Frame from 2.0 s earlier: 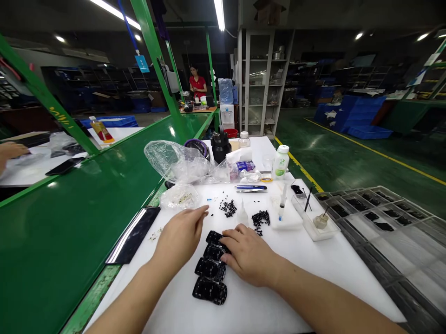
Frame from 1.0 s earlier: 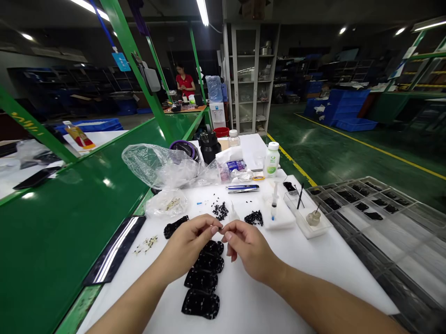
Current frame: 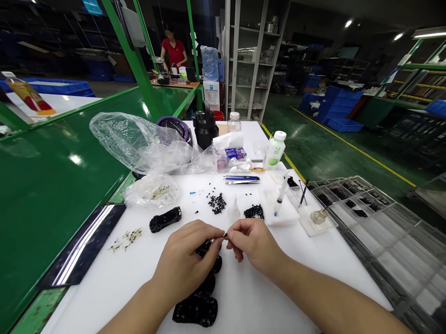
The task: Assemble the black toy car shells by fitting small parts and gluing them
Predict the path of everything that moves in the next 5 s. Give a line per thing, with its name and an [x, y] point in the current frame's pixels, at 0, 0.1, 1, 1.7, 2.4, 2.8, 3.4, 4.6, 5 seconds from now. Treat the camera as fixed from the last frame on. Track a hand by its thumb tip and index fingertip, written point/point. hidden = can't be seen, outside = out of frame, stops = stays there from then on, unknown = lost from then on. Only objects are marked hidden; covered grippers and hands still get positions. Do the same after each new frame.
black toy car shell: [204, 248] [204, 248] [204, 244] [214, 241] [215, 241] [218, 246] [219, 250] [234, 225] [233, 227]
tiny black plastic part: [225, 236] [226, 236] [192, 217] [193, 215] hidden hidden hidden hidden hidden
left hand: [219, 237]/[226, 237] [220, 238]/[227, 238] [192, 218]/[192, 221] [191, 219]/[188, 222] [205, 210]/[210, 210] [137, 198]/[139, 200] [166, 196]/[159, 196] [187, 215]/[191, 208] [191, 216]/[193, 215]
right hand: [228, 235]/[228, 243] [227, 235]/[227, 244] [215, 250]/[208, 237] [227, 248]/[218, 230] [226, 249]/[217, 237] [229, 253]/[218, 240] [229, 257]/[216, 243] [237, 236]/[230, 212] [237, 237]/[230, 216]

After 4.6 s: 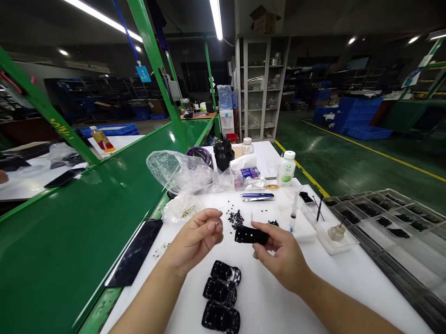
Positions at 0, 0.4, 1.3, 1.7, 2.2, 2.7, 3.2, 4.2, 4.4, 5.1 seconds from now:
left hand: [215, 224]/[217, 220] [217, 226]/[218, 226] [230, 230]/[232, 230] [231, 227]/[232, 226] [232, 225]/[234, 224] [235, 228]/[236, 225] [237, 229]/[236, 228] [237, 230]/[234, 235] stops
right hand: [255, 246]/[248, 225] [256, 248]/[248, 228] [258, 243]/[253, 223] [252, 247]/[250, 223] [247, 253]/[247, 226] [245, 254]/[244, 228] [245, 256]/[242, 230] stops

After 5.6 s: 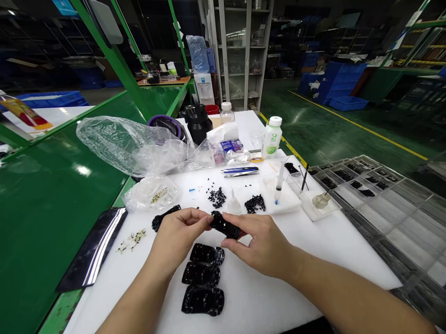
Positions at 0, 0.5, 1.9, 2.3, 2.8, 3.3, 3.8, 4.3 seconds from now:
black toy car shell: [225, 225] [226, 226] [160, 251] [153, 254] stops
black toy car shell: [208, 254] [208, 254] [209, 256] [217, 257] [219, 251] [227, 214] [234, 210] [235, 210]
left hand: [216, 215]/[211, 222] [214, 220]/[209, 221] [161, 260]/[162, 245] [156, 195]/[159, 197] [151, 196]/[153, 197] [197, 210]/[195, 213] [208, 211]/[212, 213] [206, 216]/[208, 213]
right hand: [224, 246]/[220, 215] [226, 246]/[220, 215] [222, 260]/[212, 260] [227, 269]/[223, 263] [238, 255]/[212, 246] [231, 228]/[226, 205] [239, 224]/[235, 203] [242, 223]/[237, 203]

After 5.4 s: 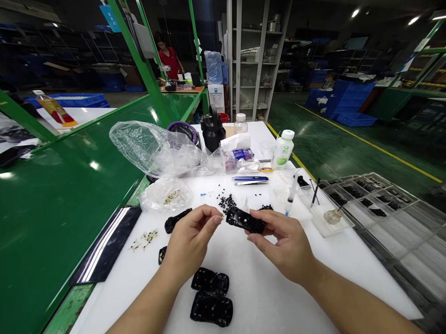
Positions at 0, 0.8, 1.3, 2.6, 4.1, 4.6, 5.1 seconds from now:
black toy car shell: [245, 220] [245, 222] [248, 222] [251, 223] [178, 255] [171, 257] [171, 257]
black toy car shell: [210, 282] [210, 282] [210, 282] [210, 282] [220, 279] [224, 274] [228, 274]
left hand: [219, 214]/[219, 221] [227, 213]/[224, 219] [227, 213]/[223, 217] [225, 213]/[224, 217] [169, 256]/[170, 236] [178, 200]/[179, 201] [173, 198]/[171, 201]
right hand: [252, 238]/[248, 214] [243, 242]/[242, 215] [244, 243]/[243, 214] [245, 243]/[244, 215] [234, 294]/[230, 289] [239, 283]/[223, 270] [245, 281]/[225, 272]

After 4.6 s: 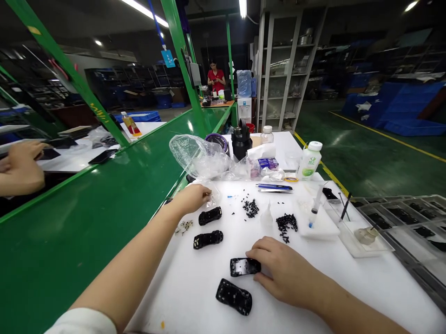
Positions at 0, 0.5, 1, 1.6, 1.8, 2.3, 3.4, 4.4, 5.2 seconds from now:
black toy car shell: [245, 266] [250, 267] [252, 264] [254, 243] [259, 235] [266, 221] [267, 222] [267, 228] [266, 228]
left hand: [210, 197]/[211, 198] [206, 194]/[205, 197] [207, 182]/[204, 188] [230, 198]/[227, 204] [236, 204]/[232, 207] [238, 209]/[241, 207] [245, 215]/[248, 215] [250, 223]/[252, 223] [253, 219]/[249, 225]
right hand: [259, 276]/[246, 261] [265, 276]/[247, 264] [264, 273]/[246, 259] [261, 256]/[248, 233] [265, 248]/[256, 225] [269, 234]/[267, 214] [267, 236]/[266, 214] [266, 244]/[264, 219] [265, 246]/[264, 222]

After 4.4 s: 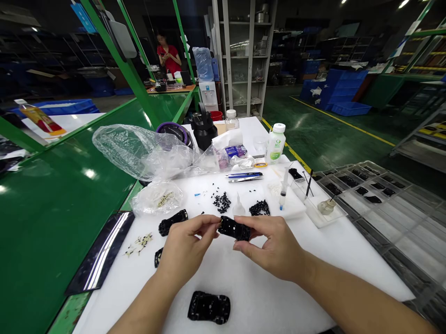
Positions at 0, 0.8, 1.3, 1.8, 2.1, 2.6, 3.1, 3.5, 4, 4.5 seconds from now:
black toy car shell: [235, 229] [234, 229] [234, 229] [234, 225] [233, 227] [183, 241] [169, 257] stops
black toy car shell: [209, 307] [209, 307] [209, 307] [209, 307] [209, 307] [209, 307] [214, 293] [218, 286] [220, 262] [221, 251]
left hand: [218, 225]/[220, 224] [221, 220]/[218, 226] [222, 220]/[216, 226] [218, 218]/[217, 222] [215, 218]/[214, 225] [188, 249]/[190, 230] [169, 255]/[170, 237] [164, 197]/[168, 198] [162, 195]/[161, 197] [159, 197]/[156, 202]
right hand: [236, 247]/[231, 219] [235, 249]/[231, 223] [234, 251]/[230, 224] [236, 243]/[232, 218] [235, 243]/[231, 218] [227, 283]/[219, 236] [226, 309]/[222, 311] [228, 302]/[219, 289] [232, 277]/[214, 267] [233, 264]/[217, 254]

